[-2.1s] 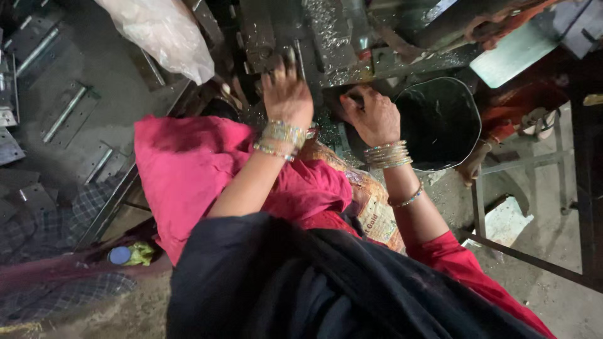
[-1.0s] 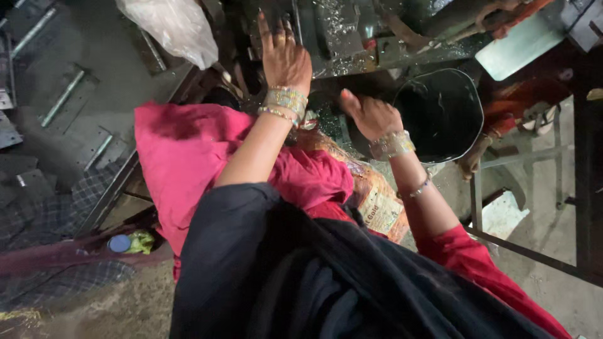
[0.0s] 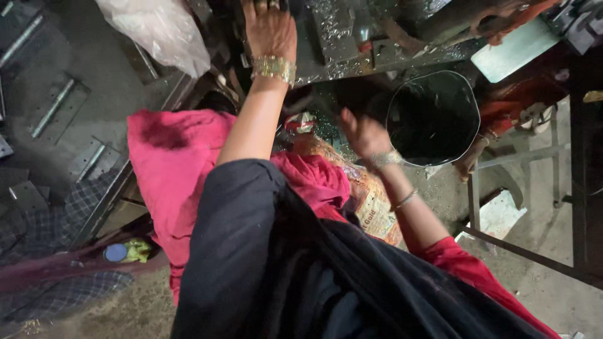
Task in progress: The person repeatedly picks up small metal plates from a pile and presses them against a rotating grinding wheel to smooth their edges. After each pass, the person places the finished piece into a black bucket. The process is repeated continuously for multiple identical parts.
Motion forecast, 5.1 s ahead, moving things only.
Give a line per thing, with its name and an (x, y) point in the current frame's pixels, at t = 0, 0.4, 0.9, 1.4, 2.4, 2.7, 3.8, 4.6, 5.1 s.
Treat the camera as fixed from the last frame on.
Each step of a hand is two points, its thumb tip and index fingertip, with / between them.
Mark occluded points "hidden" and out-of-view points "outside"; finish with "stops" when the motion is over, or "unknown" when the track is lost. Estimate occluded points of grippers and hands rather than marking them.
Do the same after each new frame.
bent metal lever handle: (334, 115) (331, 98) (338, 86) (338, 85) (326, 84) (331, 86) (328, 108) stops
steel hinge: (55, 107) (55, 107) (55, 107) (55, 107) (152, 77) (287, 39) (292, 30) (289, 16) (279, 3)
left hand: (285, 12)/(279, 8) (299, 32)/(297, 28) (164, 80)/(162, 77) (99, 38)/(101, 40) (140, 85)/(140, 66) (301, 65)/(294, 51) (298, 62)/(291, 38) (298, 36)/(293, 10) (285, 18)/(280, 9)
right hand: (347, 121)/(350, 119) (348, 98)/(365, 105) (356, 56)/(369, 63) (361, 55)/(371, 56) (341, 65)/(353, 63) (337, 71)/(351, 65) (340, 118)/(351, 129) (340, 123)/(356, 132) (337, 136)/(340, 135)

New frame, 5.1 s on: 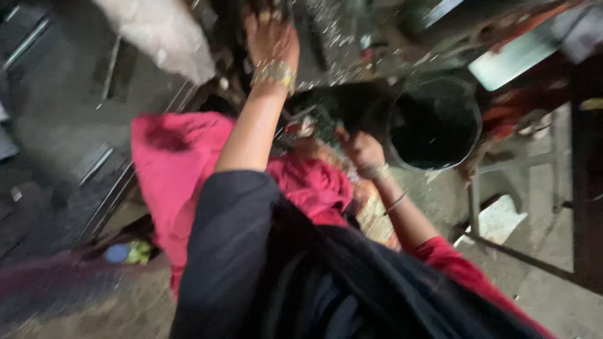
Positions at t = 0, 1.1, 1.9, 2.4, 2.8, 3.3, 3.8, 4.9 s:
bent metal lever handle: (327, 119) (338, 105) (336, 104) (333, 100) (329, 118) (331, 118) stops
steel hinge: (283, 13) (294, 58) (304, 54) (298, 52) (295, 47) (297, 52) (295, 48) (296, 43)
left hand: (288, 27)/(283, 18) (304, 86)/(296, 83) (306, 72)/(298, 74) (304, 77)/(295, 59) (302, 70)/(293, 52) (300, 79)/(293, 70) (300, 76)/(292, 60) (303, 66)/(293, 50)
right hand: (339, 143)/(341, 142) (349, 83)/(352, 93) (342, 84)/(355, 91) (341, 81)/(362, 97) (337, 130)/(348, 130) (339, 129)/(352, 131) (346, 128)/(350, 122) (346, 124)/(354, 125)

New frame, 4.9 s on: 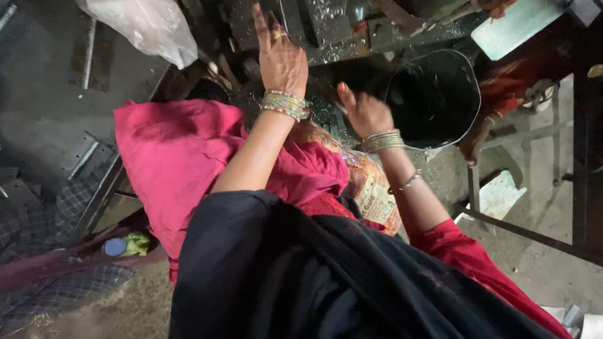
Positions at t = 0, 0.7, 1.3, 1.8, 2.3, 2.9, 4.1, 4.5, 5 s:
bent metal lever handle: (330, 98) (324, 101) (320, 84) (321, 81) (327, 78) (336, 63) (331, 66) (338, 67) (329, 69)
steel hinge: (285, 17) (279, 5) outside outside hidden hidden hidden hidden hidden
steel hinge: hidden hidden hidden hidden hidden hidden hidden (122, 67) (249, 56)
left hand: (293, 43)/(281, 26) (284, 21)/(278, 12) (274, 9)/outside (278, 2)/outside (261, 30)/(253, 6) (70, 109)/(73, 112) unknown
right hand: (341, 103)/(350, 104) (334, 112)/(351, 122) (338, 93)/(352, 101) (337, 96)/(350, 105) (345, 96)/(360, 92) (373, 55)/(377, 53) (368, 65)/(371, 63) (371, 60)/(379, 61) (338, 82)/(359, 75)

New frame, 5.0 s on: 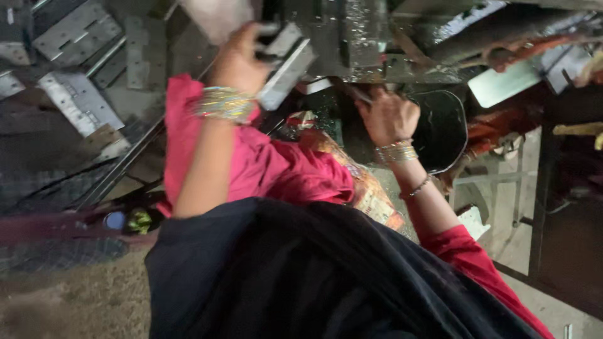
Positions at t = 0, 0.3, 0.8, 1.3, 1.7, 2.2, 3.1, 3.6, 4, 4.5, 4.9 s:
bent metal lever handle: (351, 91) (351, 96) (347, 111) (340, 116) (345, 98) (342, 114) (340, 120) (339, 117) (335, 108) (343, 94) (349, 95)
steel hinge: (285, 66) (313, 35) (316, 36) (319, 40) (317, 27) (319, 23) hidden hidden (313, 10) (316, 31) (345, 15)
left hand: (255, 60)/(258, 31) (315, 73)/(316, 57) (317, 59)/(312, 41) (319, 71)/(317, 53) (323, 56)/(316, 47) (321, 43)/(314, 36) unknown
right hand: (357, 104)/(376, 101) (353, 109)/(369, 102) (348, 125)/(363, 121) (347, 127)/(358, 130) (352, 116)/(366, 120) (351, 125)/(362, 127) (348, 132)/(355, 136) (340, 134)/(352, 139) (345, 122)/(356, 128) (356, 85)/(368, 85) (362, 81)/(372, 80)

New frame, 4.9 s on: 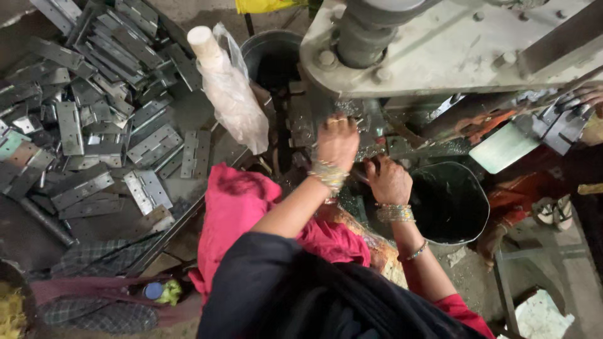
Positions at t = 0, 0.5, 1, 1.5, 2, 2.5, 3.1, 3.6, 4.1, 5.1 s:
bent metal lever handle: (358, 175) (352, 181) (356, 202) (356, 195) (357, 194) (358, 190) (354, 199) (354, 200) (354, 198) (359, 173)
steel hinge: (347, 117) (328, 144) (329, 140) (328, 136) (328, 139) (327, 138) (327, 130) (324, 123) hidden hidden
left hand: (344, 135)/(341, 130) (330, 166)/(326, 158) (331, 158)/(327, 147) (332, 158)/(326, 150) (330, 160)/(323, 150) (332, 162)/(325, 154) (331, 149)/(324, 142) (331, 139)/(327, 127) unknown
right hand: (366, 163)/(377, 161) (357, 181)/(371, 178) (359, 206)/(373, 208) (358, 204)/(375, 207) (360, 208)/(374, 209) (362, 206)/(378, 209) (359, 213)/(368, 216) (356, 214)/(371, 217) (357, 207)/(371, 211) (377, 156)/(383, 153)

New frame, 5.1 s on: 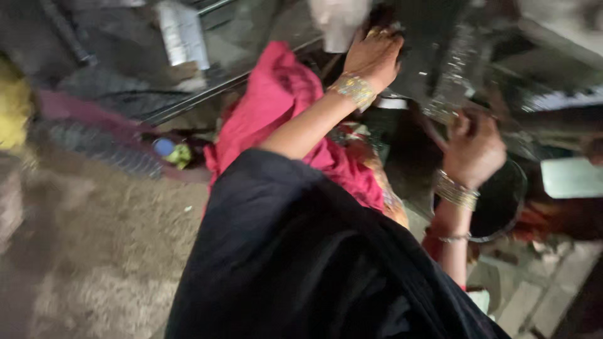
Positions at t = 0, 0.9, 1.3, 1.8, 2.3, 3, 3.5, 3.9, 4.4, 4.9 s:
bent metal lever handle: (428, 126) (424, 125) (424, 129) (409, 127) (403, 134) (395, 150) (397, 145) (425, 138) (422, 135) (398, 149)
shiny steel hinge: (183, 34) (225, 24) (409, 86) (405, 70) (416, 59) (422, 50) (421, 38) (415, 83) (411, 73) (413, 65)
left hand: (392, 51)/(390, 38) (211, 29)/(190, 2) (403, 113)/(395, 113) (395, 98)/(389, 92) (408, 85)/(398, 81) (416, 59)/(414, 49) (410, 49)/(410, 43) (403, 95)/(416, 86) (399, 99)/(392, 96) (406, 87)/(403, 73)
right hand: (462, 117)/(471, 116) (451, 121)/(461, 127) (437, 119)/(452, 124) (409, 143)/(425, 143) (402, 157)/(414, 161) (394, 161)/(401, 167) (397, 158)/(406, 164) (453, 122)/(455, 128) (447, 126)/(454, 128) (395, 156)/(407, 161)

